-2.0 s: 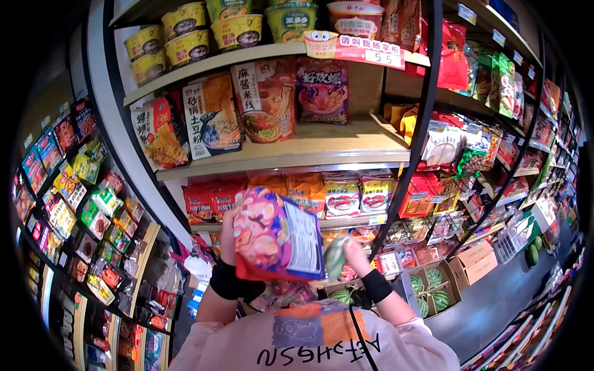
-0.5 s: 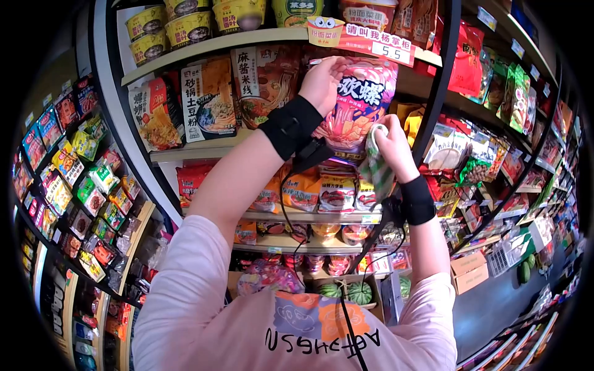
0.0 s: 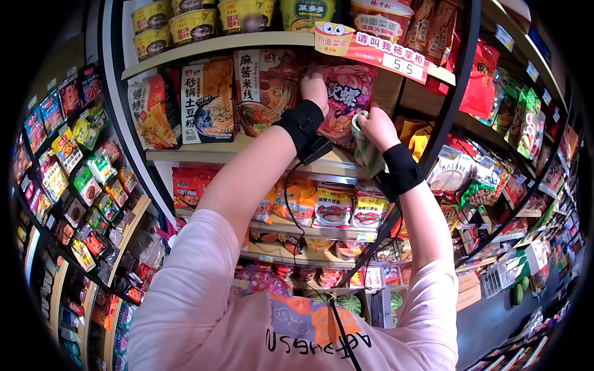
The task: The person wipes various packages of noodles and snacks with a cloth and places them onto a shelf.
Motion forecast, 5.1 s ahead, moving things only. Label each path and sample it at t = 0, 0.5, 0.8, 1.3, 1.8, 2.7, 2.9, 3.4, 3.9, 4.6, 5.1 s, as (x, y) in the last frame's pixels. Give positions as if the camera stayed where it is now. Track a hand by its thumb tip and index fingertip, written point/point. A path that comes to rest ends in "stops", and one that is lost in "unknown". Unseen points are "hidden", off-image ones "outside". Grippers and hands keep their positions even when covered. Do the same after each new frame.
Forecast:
green and white striped cloth: (366, 147) (366, 144) (364, 136) (371, 134) (388, 137) (315, 213) (264, 227) (215, 277) (205, 291) (210, 308) (190, 263)
purple noodle bag: (343, 104) (334, 97) (337, 97) (351, 96) (377, 102) (378, 107) stops
purple noodle bag: hidden hidden hidden hidden hidden hidden hidden (180, 288) (194, 298) (199, 298) (182, 271)
left hand: (317, 73)/(322, 67) (332, 90)/(318, 84) (331, 83)/(312, 82) (343, 82)/(335, 91) (366, 87)/(358, 96) (321, 201)/(324, 185) (268, 212)/(272, 205) (174, 278)/(174, 277) (185, 310)/(182, 313) (191, 304)/(193, 306) (175, 276)/(179, 278)
right hand: (363, 116)/(371, 113) (347, 109)/(356, 115) (347, 106)/(353, 100) (363, 108)/(360, 109) (389, 108)/(395, 108) (330, 199)/(333, 174) (258, 234)/(274, 197) (215, 274)/(210, 256) (204, 288)/(209, 277) (210, 306)/(215, 296) (196, 269)/(190, 255)

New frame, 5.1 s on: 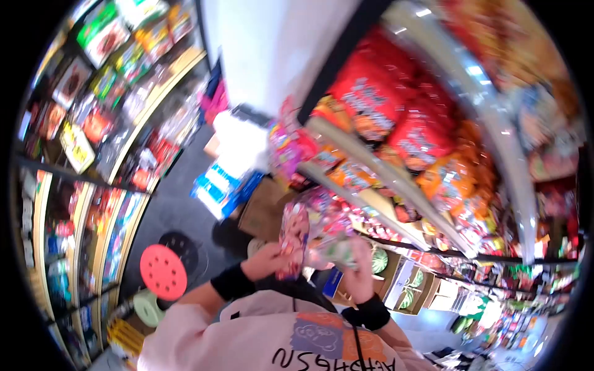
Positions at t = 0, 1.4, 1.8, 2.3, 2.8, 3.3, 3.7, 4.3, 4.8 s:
green and white striped cloth: (340, 252) (498, 315) (465, 319) (498, 359) (488, 319) (525, 311) (544, 270) (547, 239) hidden
purple noodle bag: (295, 239) (485, 335) (475, 326) (523, 339) hidden hidden (571, 252) (563, 215) (569, 247)
left hand: (293, 260)/(297, 261) (488, 334)/(493, 310) (478, 319)/(481, 303) (530, 328)/(533, 323) unknown
right hand: (347, 263)/(348, 242) (501, 315)/(510, 295) (470, 315)/(470, 302) (487, 365)/(493, 370) (481, 325)/(489, 320) (531, 308)/(538, 303) (556, 263)/(555, 259) (561, 237)/(558, 234) unknown

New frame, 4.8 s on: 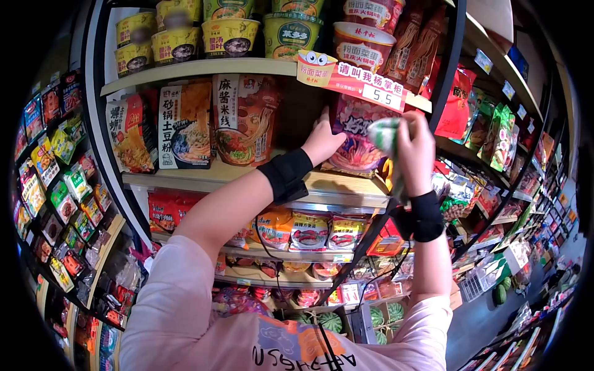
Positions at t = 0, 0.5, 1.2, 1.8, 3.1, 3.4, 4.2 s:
green and white striped cloth: (387, 144) (416, 103) (366, 173) (371, 167) (360, 186) (335, 212) (186, 223)
left hand: (344, 137)/(326, 105) (349, 125)/(339, 120) (345, 99)/(336, 105) (372, 136)/(374, 115) (331, 154)/(335, 128) (202, 180)/(197, 161) (89, 156)/(97, 151)
right hand: (404, 122)/(407, 117) (431, 74)/(437, 75) (374, 147)/(380, 145) (378, 140)/(380, 138) (372, 173)/(382, 152) (343, 184)/(342, 171) (178, 200)/(179, 198)

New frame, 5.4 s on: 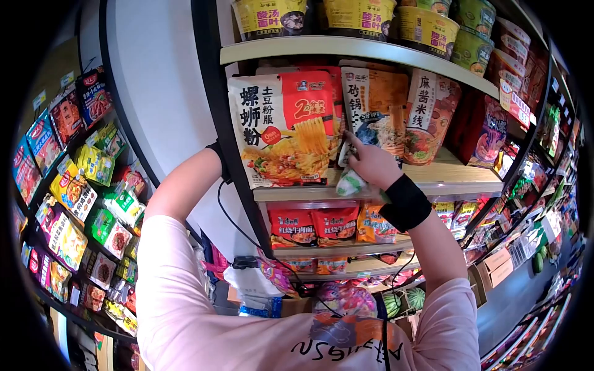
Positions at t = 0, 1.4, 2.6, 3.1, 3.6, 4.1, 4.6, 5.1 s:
green and white striped cloth: (353, 184) (284, 200) (318, 198) (422, 183) (419, 182) (452, 182) (493, 180) (534, 116)
brown sesame rice noodle bag: (430, 118) (430, 118) (430, 118) (439, 119) (431, 118) (454, 122) (463, 125) (463, 128)
white and orange potato noodle bag: (375, 109) (375, 109) (375, 109) (389, 121) (373, 121) (385, 117) (386, 125) (386, 125)
white and red snail noodle bag: (283, 129) (312, 125) (312, 125) (312, 131) stops
left hand: (268, 109)/(280, 112) (257, 106)/(267, 103) (199, 125)/(210, 116) (410, 176)/(406, 147) (421, 164)/(417, 141) (432, 164)/(429, 141) (456, 169)/(456, 145) (525, 205)/(533, 180)
right hand: (353, 157)/(350, 131) (280, 179)/(269, 144) (329, 187)/(325, 157) (421, 158)/(423, 159) (414, 150)/(410, 150) (455, 154)/(451, 153) (500, 157)/(496, 151) (542, 96)/(543, 102)

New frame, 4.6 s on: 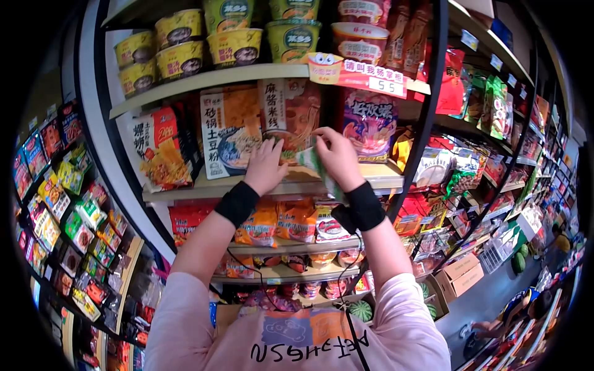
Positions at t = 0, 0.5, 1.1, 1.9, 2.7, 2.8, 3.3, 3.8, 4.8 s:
green and white striped cloth: (317, 167) (418, 81) (435, 86) (352, 311) (284, 292) (288, 309) (236, 303) (181, 288) (194, 308)
brown sesame rice noodle bag: (417, 39) (418, 35) (442, 35) (313, 268) (244, 299) (234, 287) (185, 262) (166, 248) (148, 240)
left hand: (284, 163)/(279, 140) (328, 186)/(336, 149) (306, 247)/(317, 217) (295, 276)/(311, 271) (243, 309)/(250, 302) (229, 302)/(237, 295) (180, 275)/(189, 266) (162, 256)/(174, 250) (145, 255)/(156, 250)
right hand: (321, 138)/(319, 134) (421, 51)/(432, 60) (449, 53)/(449, 59) (351, 266)/(349, 273) (285, 295)/(296, 282) (284, 302)/(287, 290) (235, 303)/(233, 295) (179, 304)/(177, 289) (197, 322)/(195, 308)

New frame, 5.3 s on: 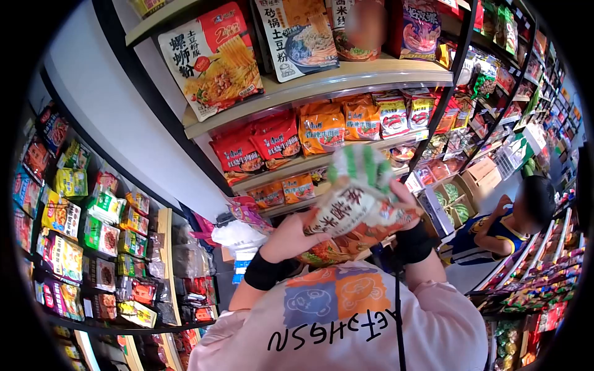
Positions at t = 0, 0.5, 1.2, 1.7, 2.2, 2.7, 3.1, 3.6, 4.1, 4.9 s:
green and white striped cloth: (360, 169) (397, 164) (424, 84) (390, 59) (382, 58) (383, 48) (469, 18) outside (487, 9) (521, 168)
brown sesame rice noodle bag: (353, 221) (375, 197) (390, 18) (372, 20) (367, 20) (365, 17) (385, 22) stops
brown sesame rice noodle bag: hidden hidden outside outside outside outside outside outside outside (540, 138)
left hand: (330, 237)/(325, 213) (372, 199)/(368, 180) (387, 38)/(372, 32) (363, 33)/(340, 21) (379, 41)/(377, 22) (376, 52)/(368, 33) (395, 80)/(393, 54) (400, 131)/(392, 104) (358, 58)/(353, 52) (342, 54)/(337, 58)
right hand: (396, 185)/(367, 176) (410, 188)/(402, 178) (428, 75)/(428, 53) (390, 37)/(394, 33) (388, 40)/(390, 30) (388, 46)/(383, 36) (480, 1)/outside outside outside (533, 162)/(536, 156)

